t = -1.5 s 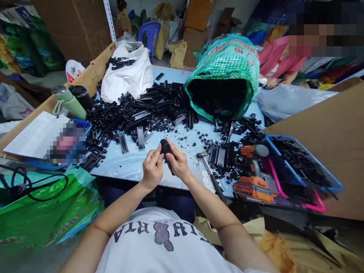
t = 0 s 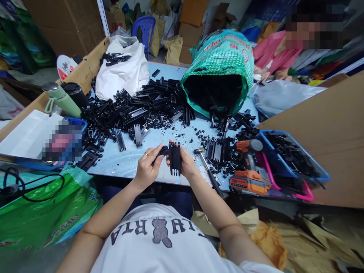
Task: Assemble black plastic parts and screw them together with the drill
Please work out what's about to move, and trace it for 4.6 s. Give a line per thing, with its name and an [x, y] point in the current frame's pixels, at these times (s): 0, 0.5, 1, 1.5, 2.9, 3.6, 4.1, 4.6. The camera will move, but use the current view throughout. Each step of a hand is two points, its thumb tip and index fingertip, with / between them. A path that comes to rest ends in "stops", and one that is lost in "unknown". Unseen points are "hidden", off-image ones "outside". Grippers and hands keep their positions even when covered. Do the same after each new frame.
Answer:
black ribbed plastic plate: [175, 159] [175, 155] [174, 160] [173, 155] [161, 164] [154, 164] [152, 167] [159, 165]
short black plastic arm: [163, 151] [165, 157] [164, 161] [163, 154] [156, 169] hidden hidden [153, 170]
long black plastic arm: hidden hidden hidden hidden hidden [180, 163] [174, 169] [174, 170]
left hand: [160, 157]/[163, 145] [162, 163]/[165, 150] [160, 164]/[165, 156] [161, 157]/[164, 151] [154, 166]/[154, 155] [164, 168]/[166, 162] [169, 173]/[165, 164] [167, 132]/[169, 131]
right hand: [180, 147]/[167, 142] [179, 162]/[171, 147] [174, 168]/[167, 153] [169, 160]/[166, 149] [205, 132]/[210, 128] [186, 163]/[187, 159] [175, 172]/[177, 169] [177, 171]/[179, 167]

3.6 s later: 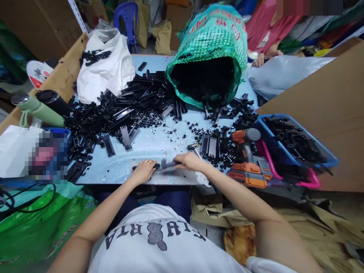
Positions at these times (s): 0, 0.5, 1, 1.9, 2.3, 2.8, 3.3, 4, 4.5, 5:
black ribbed plastic plate: [146, 166] [143, 170] [150, 166] [150, 166] [151, 165] [157, 163] [154, 203] [152, 171] [153, 168] [153, 195]
long black plastic arm: [170, 164] [163, 171] [164, 171] [165, 172] [161, 173] [165, 169] [167, 209] hidden hidden hidden
left hand: [154, 169]/[157, 162] [160, 175]/[156, 165] [156, 130]/[158, 129] [135, 164]/[137, 164] [139, 167]/[140, 163] [156, 170]/[153, 163] [142, 196]/[149, 201] [147, 163]/[143, 167] [148, 159]/[143, 164] [144, 186]/[143, 184]
right hand: [177, 162]/[178, 157] [165, 174]/[169, 169] [168, 171]/[171, 167] [164, 159]/[165, 158] [162, 166]/[160, 166] [166, 172]/[170, 166] [167, 200]/[167, 193] [151, 178]/[152, 165] [155, 173]/[155, 163] [170, 188]/[174, 181]

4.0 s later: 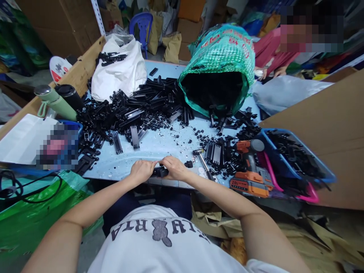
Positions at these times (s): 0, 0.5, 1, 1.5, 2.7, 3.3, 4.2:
black ribbed plastic plate: [159, 171] [161, 168] [162, 193] [174, 178] [157, 137] stops
black ribbed plastic plate: hidden hidden hidden hidden [166, 163] [158, 163] [155, 160]
short black plastic arm: hidden hidden hidden hidden [126, 149] [146, 159] [144, 161]
left hand: [156, 162]/[151, 167] [158, 159]/[151, 164] [157, 183]/[152, 183] [171, 181]/[173, 164] [128, 151]/[125, 148] [148, 160]/[148, 151] [146, 159]/[143, 154]
right hand: [159, 177]/[161, 165] [162, 174]/[163, 164] [182, 187]/[183, 182] [161, 155]/[160, 144] [170, 169]/[170, 157] [156, 155]/[150, 149] [172, 144]/[170, 141]

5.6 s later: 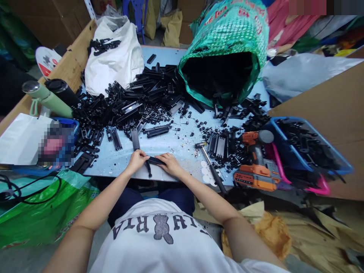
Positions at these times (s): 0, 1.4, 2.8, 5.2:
black ribbed plastic plate: [156, 162] [159, 160] [159, 160] [156, 177]
long black plastic arm: hidden hidden [190, 165] [181, 164]
left hand: [149, 157]/[146, 157] [149, 167]/[146, 157] [150, 169]/[145, 159] [163, 192]/[166, 183]
right hand: [158, 165]/[155, 157] [215, 110]/[236, 107] [187, 168]/[187, 161] [182, 168]/[185, 163]

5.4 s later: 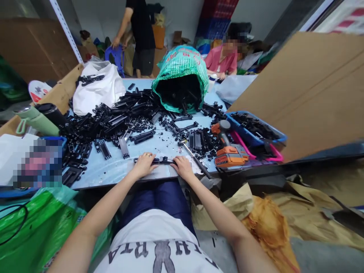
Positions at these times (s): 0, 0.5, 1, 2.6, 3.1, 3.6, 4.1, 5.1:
long black plastic arm: [168, 162] [163, 171] [161, 170] [163, 160] [163, 160] [163, 159] [167, 161] [168, 157]
small black-handled hammer: [195, 159] [195, 159] [195, 159] [195, 159] [195, 159] [195, 159] [189, 151] [183, 147]
left hand: [155, 164]/[156, 157] [159, 167]/[157, 160] [160, 173]/[155, 161] unknown
right hand: [171, 164]/[173, 160] [165, 172]/[168, 169] [164, 170]/[167, 168] [164, 162]/[169, 162] [164, 162]/[168, 161] [165, 162]/[167, 158] [189, 154]/[194, 155] [177, 155]/[180, 150]

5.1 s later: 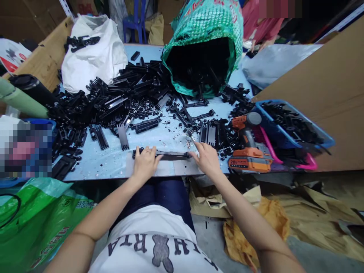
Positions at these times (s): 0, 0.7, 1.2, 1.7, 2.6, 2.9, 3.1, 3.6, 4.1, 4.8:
long black plastic arm: [174, 155] [162, 161] [161, 159] [161, 158] [175, 162] stops
small black-handled hammer: [195, 144] [202, 151] stops
left hand: [166, 160]/[161, 154] [159, 168]/[155, 156] [157, 164]/[155, 153] [157, 162]/[154, 151] [158, 131]/[160, 130] [136, 154]/[135, 152] [136, 154]/[135, 152] [139, 157]/[141, 154] [143, 161]/[138, 157] [145, 164]/[145, 167]
right hand: [186, 153]/[190, 146] [168, 164]/[171, 160] [169, 157]/[168, 156] [167, 157]/[168, 154] [181, 122]/[179, 124] [170, 135]/[170, 135] [168, 149]/[169, 149] [166, 157]/[163, 155] [158, 163]/[155, 153] [141, 163]/[137, 154]

